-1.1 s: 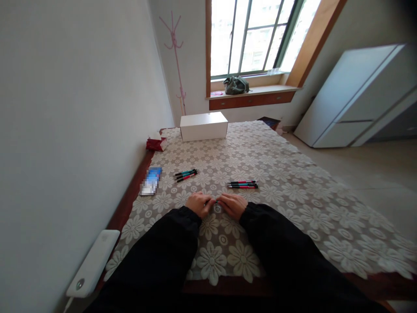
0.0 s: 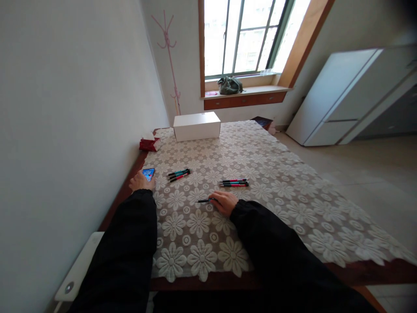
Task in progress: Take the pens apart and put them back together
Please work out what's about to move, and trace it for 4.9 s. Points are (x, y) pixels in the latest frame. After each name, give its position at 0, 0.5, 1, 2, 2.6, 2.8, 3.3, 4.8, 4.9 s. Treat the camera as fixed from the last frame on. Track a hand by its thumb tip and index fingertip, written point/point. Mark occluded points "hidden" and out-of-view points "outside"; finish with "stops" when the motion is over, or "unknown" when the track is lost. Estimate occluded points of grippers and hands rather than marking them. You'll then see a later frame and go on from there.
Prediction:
blue pen (barrel): (210, 200) (210, 200) (216, 196) (214, 197) (216, 196) (216, 196) (215, 198) (220, 192) (220, 192)
black pen grip section: (202, 201) (202, 200) (193, 195) (198, 197) (194, 195) (194, 194) (195, 196) (193, 194) (193, 193)
thin white pen refill: hidden hidden (203, 198) (206, 199) (205, 197) (205, 197) (207, 198) (214, 200) (214, 200)
left hand: (153, 178)/(142, 172) (194, 193)/(196, 189) (192, 197)/(195, 195) (197, 200)/(201, 199) (192, 198)/(198, 194) (191, 197)/(196, 195) (197, 199)/(198, 198) (196, 196)/(199, 196) (191, 195)/(197, 194)
right hand: (211, 201)/(209, 201) (211, 201)/(209, 200) (216, 197)/(214, 196) (212, 198)/(212, 201) (214, 197)/(214, 199) (215, 196)/(215, 199) (213, 198)/(214, 200) (222, 191)/(219, 191) (222, 190)/(219, 189)

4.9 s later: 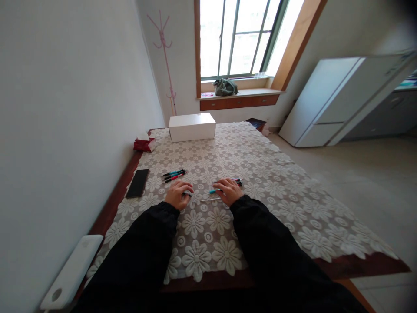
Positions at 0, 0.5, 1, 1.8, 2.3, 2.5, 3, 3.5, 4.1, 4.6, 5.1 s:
left hand: (186, 196)/(192, 194) (188, 198)/(193, 197) (191, 196)/(195, 197) (191, 196)/(193, 198) (193, 202)/(195, 201) (195, 205)/(195, 203) (194, 205)/(194, 205) (190, 200)/(194, 198) (192, 197)/(194, 196) (195, 200)/(197, 199) (194, 207)/(196, 204)
right hand: (217, 191)/(213, 189) (218, 192)/(214, 195) (221, 190)/(216, 193) (218, 194)/(214, 192) (215, 195)/(215, 197) (213, 197)/(213, 198) (212, 197)/(212, 198) (220, 194)/(219, 194) (217, 196)/(214, 195) (214, 197)/(213, 197) (213, 199)/(212, 199)

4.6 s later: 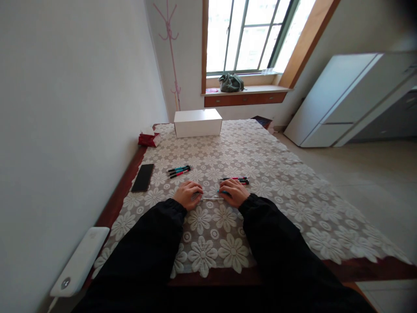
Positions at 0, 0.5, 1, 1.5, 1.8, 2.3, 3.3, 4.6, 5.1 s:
thin white pen refill: (212, 199) (212, 199) (212, 199) (210, 199) (210, 199) (212, 200) (212, 200) (212, 200) (208, 191)
right hand: (221, 194)/(219, 194) (219, 196)/(219, 196) (219, 199)/(220, 199) (215, 200)/(216, 201) (214, 197)/(214, 198) (217, 194)/(216, 196) (214, 195)/(213, 195) (223, 188)/(216, 187) (221, 193)/(214, 192)

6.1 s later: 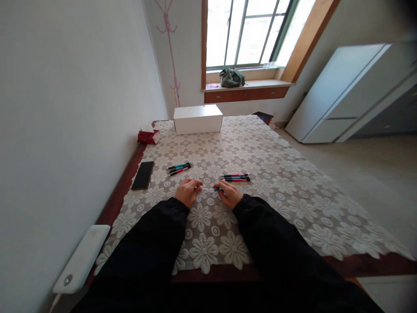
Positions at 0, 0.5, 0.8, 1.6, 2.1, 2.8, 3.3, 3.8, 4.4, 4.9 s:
thin white pen refill: (208, 189) (207, 191) (207, 192) (210, 182) (215, 177) (210, 184) (210, 186) hidden hidden hidden
left hand: (199, 189)/(202, 186) (206, 193)/(206, 191) (207, 194)/(206, 192) (199, 188)/(201, 180) (198, 187)/(199, 185) (199, 185)/(201, 184) (200, 187)/(203, 186) (205, 192)/(206, 188) stops

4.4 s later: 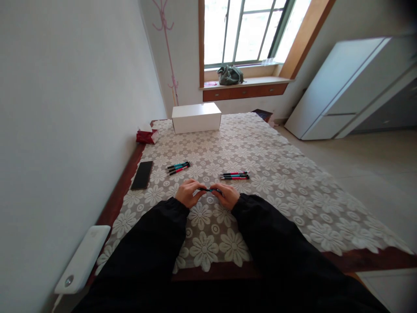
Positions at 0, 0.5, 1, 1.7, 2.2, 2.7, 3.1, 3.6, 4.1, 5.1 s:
blue pen (barrel): (211, 190) (211, 191) (211, 190) (210, 190) (210, 191) (210, 188) (209, 189) (210, 188) (213, 182) (235, 182)
black pen grip section: (203, 189) (203, 190) (203, 190) (203, 189) (203, 190) (203, 188) (204, 188) (205, 187) (203, 183) (227, 182)
left hand: (206, 193)/(206, 190) (206, 193)/(206, 190) (206, 193)/(206, 191) (205, 192)/(206, 190) (205, 191)/(205, 190) (203, 188)/(201, 189) (203, 187)/(201, 189) (203, 187)/(201, 190) (200, 185)/(198, 184) (185, 182)/(184, 175)
right hand: (213, 193)/(209, 192) (212, 193)/(209, 190) (212, 193)/(210, 192) (212, 191)/(212, 193) (212, 192)/(212, 193) (212, 191)/(213, 191) (213, 189)/(213, 191) (213, 190)/(213, 190) (218, 183)/(219, 179) (240, 181)/(238, 181)

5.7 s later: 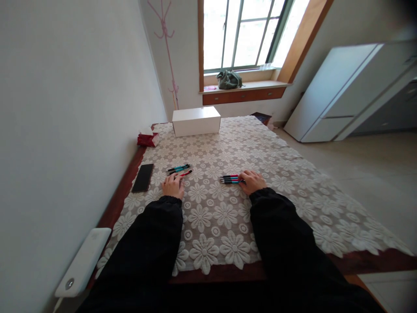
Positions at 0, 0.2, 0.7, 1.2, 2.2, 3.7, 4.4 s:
red pen with black grip: (183, 175) (184, 178) (206, 186) (208, 189) (209, 196) stops
left hand: (183, 183)/(183, 179) (180, 183)/(181, 182) (201, 189)/(201, 187) (202, 191)/(202, 189) (204, 197)/(203, 201) stops
right hand: (240, 183)/(239, 182) (237, 182)/(237, 180) (217, 189)/(216, 183) (218, 190)/(217, 189) (211, 198)/(215, 201) (211, 198)/(211, 197) (212, 198)/(210, 197)

